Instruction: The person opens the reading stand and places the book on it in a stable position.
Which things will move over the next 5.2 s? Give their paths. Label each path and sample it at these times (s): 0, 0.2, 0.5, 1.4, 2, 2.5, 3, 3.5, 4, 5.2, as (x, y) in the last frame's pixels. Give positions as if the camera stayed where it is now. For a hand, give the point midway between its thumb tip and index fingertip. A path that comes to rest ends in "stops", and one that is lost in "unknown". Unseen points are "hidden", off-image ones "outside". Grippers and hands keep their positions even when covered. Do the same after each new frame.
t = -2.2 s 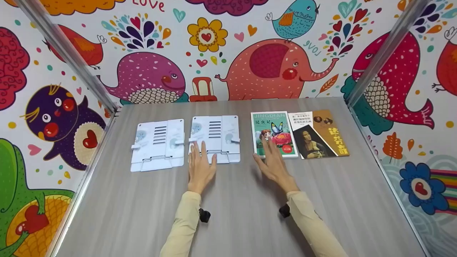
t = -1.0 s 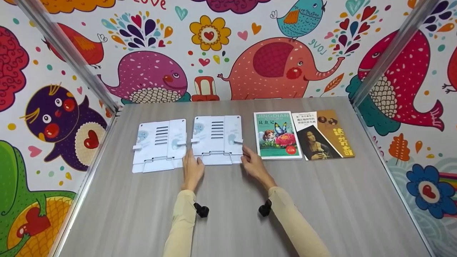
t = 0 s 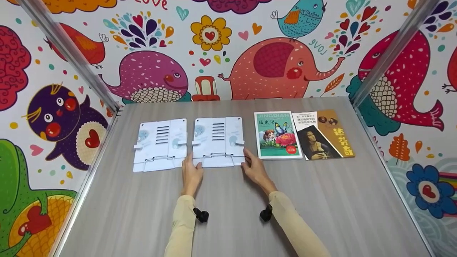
white folding reading stand: (218, 141) (219, 142) (219, 144) (222, 150) (224, 158) (227, 164) (228, 171) (230, 176) stops
left hand: (196, 160) (196, 162) (197, 164) (199, 173) (198, 179) (201, 186) (201, 192) (202, 197) (203, 199) (203, 173)
right hand: (243, 159) (243, 160) (244, 162) (248, 167) (252, 170) (255, 175) (257, 184) (259, 192) (262, 194) (251, 204)

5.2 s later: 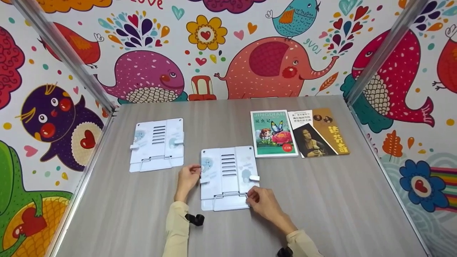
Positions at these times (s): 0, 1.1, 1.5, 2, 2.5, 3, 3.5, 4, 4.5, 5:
right hand: (248, 201) (247, 198) (248, 199) (248, 199) (248, 200) (248, 200) (247, 200) (248, 201) (247, 201) (255, 182)

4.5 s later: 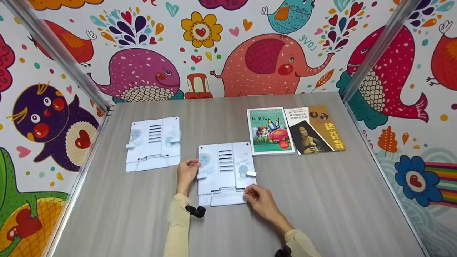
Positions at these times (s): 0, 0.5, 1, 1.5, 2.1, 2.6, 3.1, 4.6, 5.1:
left hand: (199, 166) (199, 166) (199, 166) (199, 166) (199, 166) (198, 165) (197, 163) (194, 170) (194, 176)
right hand: (245, 198) (252, 180) (255, 166) (254, 166) (253, 166) (253, 165) (254, 164) (257, 159) (259, 161)

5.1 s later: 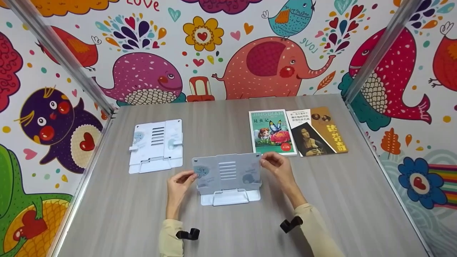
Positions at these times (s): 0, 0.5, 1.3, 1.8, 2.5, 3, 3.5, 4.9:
left hand: (196, 178) (195, 183) (195, 190) (196, 190) (195, 190) (196, 185) (194, 182) (195, 170)
right hand: (261, 163) (262, 164) (265, 176) (265, 177) (262, 181) (262, 182) (261, 182) (257, 187)

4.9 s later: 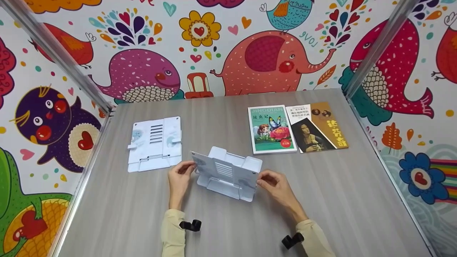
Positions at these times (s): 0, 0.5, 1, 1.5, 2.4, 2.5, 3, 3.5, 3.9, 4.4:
left hand: (194, 168) (198, 164) (204, 162) (206, 159) (208, 157) (208, 157) (206, 149) (209, 144) (208, 141) (211, 145)
right hand: (257, 184) (257, 186) (253, 189) (246, 193) (241, 197) (240, 197) (240, 196) (236, 196) (230, 194) (225, 193)

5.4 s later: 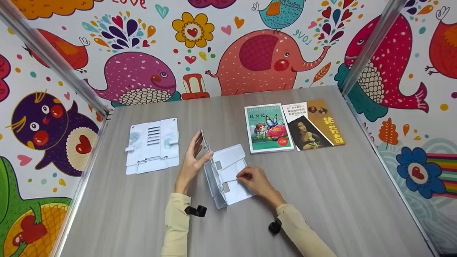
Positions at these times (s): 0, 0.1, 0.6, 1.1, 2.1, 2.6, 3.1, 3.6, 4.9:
white folding reading stand: (221, 173) (220, 173) (220, 173) (220, 173) (224, 171) (228, 170) stops
left hand: (205, 145) (205, 146) (205, 146) (205, 146) (219, 141) (224, 139) (228, 139) (232, 139) (217, 144)
right hand: (238, 182) (237, 183) (238, 182) (238, 181) (242, 177) (242, 179) (245, 179) (247, 179) (249, 180)

